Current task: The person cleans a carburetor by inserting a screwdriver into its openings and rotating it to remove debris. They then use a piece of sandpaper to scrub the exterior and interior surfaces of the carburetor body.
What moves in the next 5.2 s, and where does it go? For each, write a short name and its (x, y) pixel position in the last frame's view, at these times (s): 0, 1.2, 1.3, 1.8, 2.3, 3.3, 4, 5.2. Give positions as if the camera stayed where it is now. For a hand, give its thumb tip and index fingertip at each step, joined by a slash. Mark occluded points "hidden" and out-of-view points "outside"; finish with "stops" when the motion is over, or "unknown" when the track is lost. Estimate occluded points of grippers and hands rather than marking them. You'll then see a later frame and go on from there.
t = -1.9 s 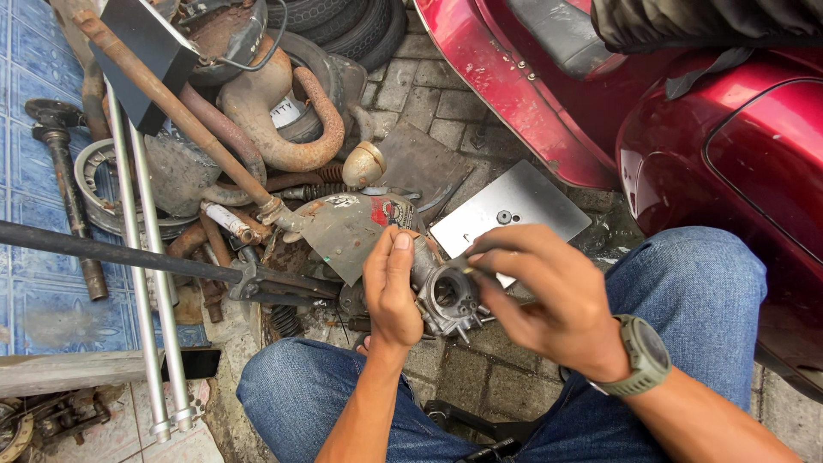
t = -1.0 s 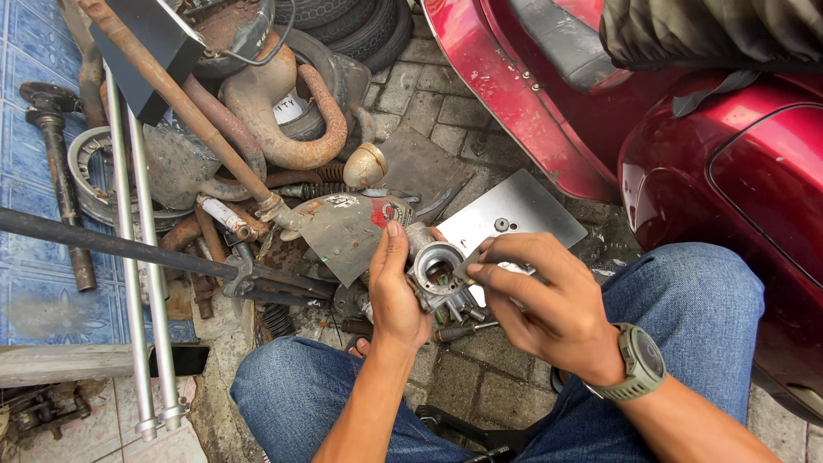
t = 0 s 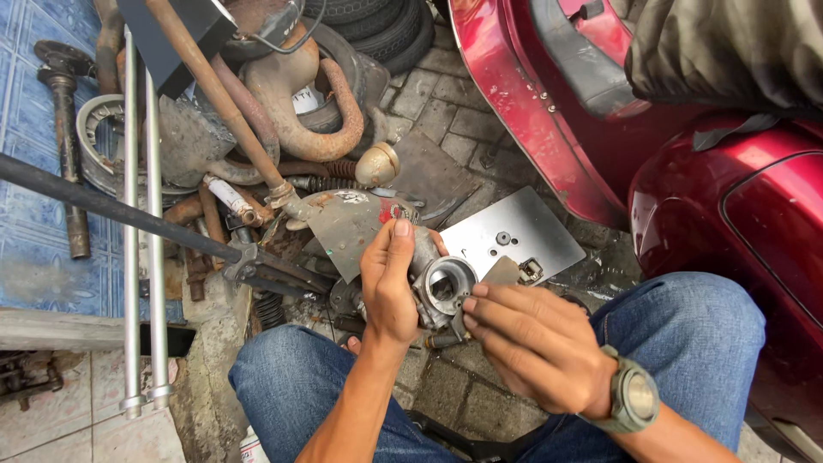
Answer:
silver metal carburetor body: (440, 282) (447, 284) (457, 279) (463, 268) (461, 261) (452, 274) (456, 277) (455, 265)
folded piece of gray sandpaper: (489, 286) (520, 281) (513, 287) (512, 281) (521, 264) (516, 272) (522, 263) (494, 306)
left hand: (402, 223)/(438, 253) (424, 241)/(415, 251) (431, 237)/(422, 243) (459, 263)/(434, 223) (447, 240)/(455, 199) (446, 246)/(452, 213) (449, 249)/(459, 215) (447, 246)/(443, 202)
right hand: (482, 341)/(468, 322) (535, 279)/(530, 261) (522, 279)/(514, 272) (520, 271)/(525, 243) (532, 300)/(531, 300) (504, 329)/(481, 303) (518, 319)/(489, 289) (486, 302)/(494, 290)

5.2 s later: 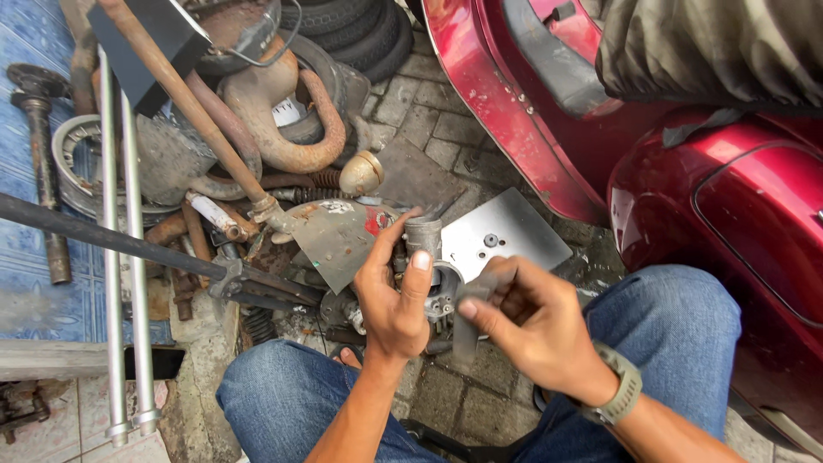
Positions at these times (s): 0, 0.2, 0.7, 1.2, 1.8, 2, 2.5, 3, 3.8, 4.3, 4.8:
silver metal carburetor body: (432, 274) (433, 276) (437, 276) (439, 276) (443, 278) (442, 277) (442, 277) (447, 277) (450, 260) (463, 269) (465, 275)
folded piece of gray sandpaper: (473, 313) (476, 309) (473, 312) (475, 311) (481, 303) (483, 311) (486, 313) (516, 271) (527, 267) (502, 288) (513, 290)
left hand: (421, 256)/(418, 212) (425, 257)/(418, 212) (429, 258)/(425, 215) (429, 257)/(425, 214) (439, 266)/(433, 217) (437, 267)/(433, 216) (438, 266)/(429, 216) (436, 274)/(437, 216) (469, 282)/(444, 218) (477, 298)/(453, 233) (489, 303)/(450, 233)
right hand: (465, 308)/(473, 296) (471, 298)/(481, 285) (470, 301)/(482, 290) (472, 299)/(490, 292) (477, 287)/(493, 283) (475, 295)/(491, 293) (479, 296)/(492, 296) (515, 270)/(516, 265) (533, 280)/(517, 261) (510, 328)/(485, 302) (508, 345)/(489, 317)

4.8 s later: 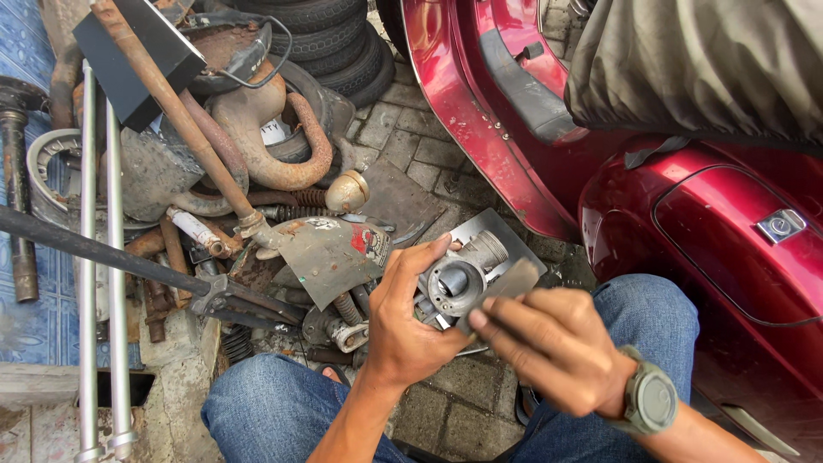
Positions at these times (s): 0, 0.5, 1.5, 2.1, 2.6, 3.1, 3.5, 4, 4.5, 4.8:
silver metal carburetor body: (458, 279) (459, 286) (463, 289) (464, 282) (459, 284) (461, 287) (465, 293) (467, 300) stops
folded piece of gray sandpaper: (503, 291) (506, 284) (516, 295) (522, 274) (505, 291) (518, 280) (521, 278) (522, 280) (511, 297) (513, 286)
left hand: (479, 306)/(444, 240) (487, 316)/(447, 247) (490, 320)/(451, 255) (497, 317)/(447, 251) (493, 319)/(442, 251) (475, 312)/(447, 252) (471, 321)/(455, 255) (477, 332)/(467, 263) (474, 346)/(472, 269) (473, 339)/(471, 267)
right hand: (500, 341)/(482, 315) (503, 346)/(485, 321) (526, 383)/(494, 330) (522, 370)/(492, 317) (518, 379)/(486, 323) (527, 360)/(498, 314) (537, 362)/(502, 315) (540, 362)/(503, 319) (534, 389)/(497, 342) (538, 370)/(500, 323)

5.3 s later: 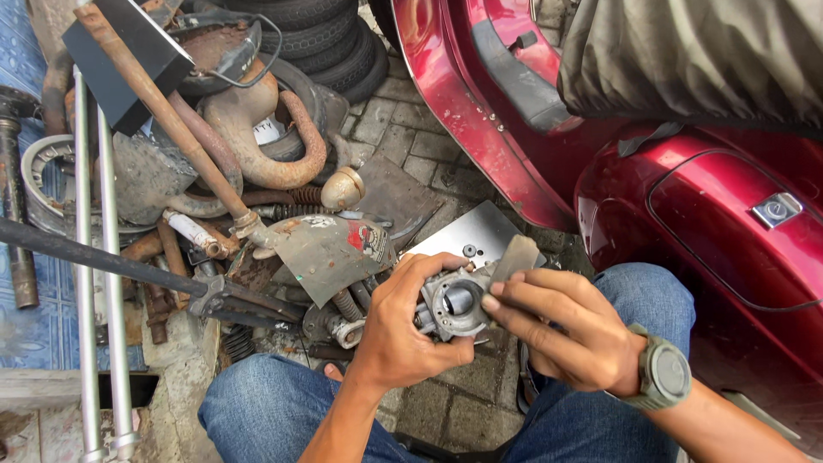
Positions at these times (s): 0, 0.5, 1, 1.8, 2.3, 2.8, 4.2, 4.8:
silver metal carburetor body: (458, 300) (460, 301) (460, 295) (468, 287) (464, 296) (441, 291) stops
folded piece of gray sandpaper: (509, 268) (507, 263) (550, 258) (512, 272) (497, 274) (462, 271) (464, 258) (464, 269)
left hand: (465, 334)/(462, 263) (465, 335)/(465, 264) (463, 332)/(457, 263) (433, 264)/(452, 269) (443, 269)/(458, 260) (421, 264)/(441, 261) (423, 262)/(439, 269) (425, 264)/(441, 271)
right hand: (537, 344)/(496, 304) (533, 330)/(494, 297) (566, 277)/(553, 270) (521, 265)/(502, 263) (507, 282)/(506, 272) (461, 312)/(455, 291) (474, 308)/(454, 286) (473, 327)/(455, 299)

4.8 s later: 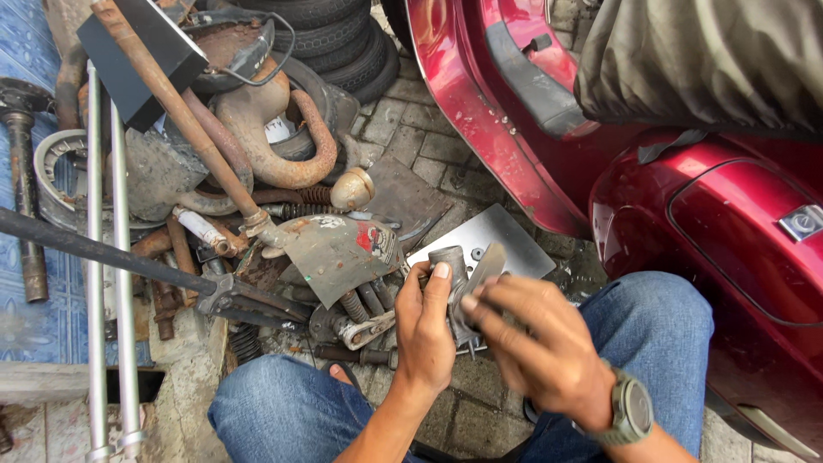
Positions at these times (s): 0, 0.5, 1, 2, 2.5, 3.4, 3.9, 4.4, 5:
left hand: (440, 268)/(456, 276) (440, 268)/(454, 280) (439, 267)/(454, 275) (438, 268)/(455, 273) (440, 271)/(456, 277) (440, 268)/(456, 277) (447, 270)/(463, 278) (441, 285)/(457, 270) (449, 269)/(476, 263)
right hand: (491, 335)/(473, 306) (493, 323)/(478, 298) (499, 318)/(478, 294) (492, 335)/(475, 307) (488, 342)/(470, 314) (498, 318)/(481, 296) (500, 330)/(480, 304) (497, 341)/(475, 311) (506, 323)/(483, 297)

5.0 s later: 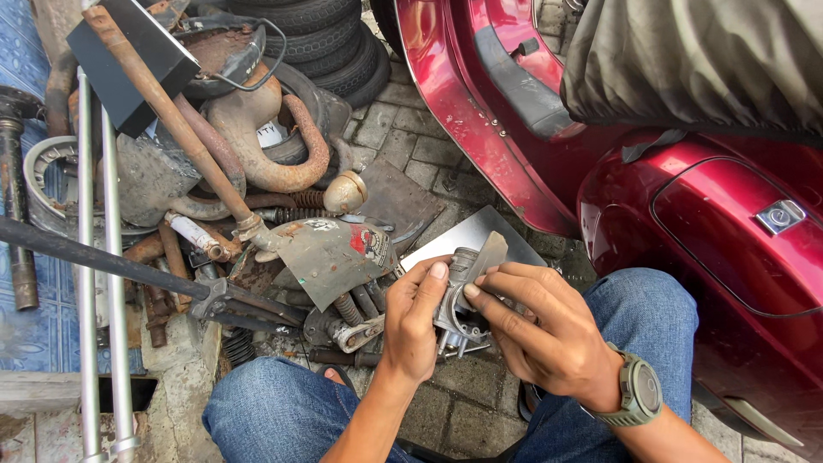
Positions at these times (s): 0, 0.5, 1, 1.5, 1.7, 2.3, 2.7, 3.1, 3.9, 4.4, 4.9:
folded piece of gray sandpaper: (484, 264) (483, 266) (479, 268) (468, 278) (466, 282) (468, 285) (482, 260) (481, 260) (467, 281) (508, 257) (489, 255)
right hand: (496, 318)/(473, 293) (499, 313)/(476, 293) (485, 331)/(465, 299) (487, 338)/(463, 307) (486, 346)/(461, 313) (489, 340)/(467, 307) (488, 318)/(471, 288) (489, 318)/(472, 289) (488, 342)/(462, 310) (520, 295)/(503, 278) (499, 304)/(481, 282)

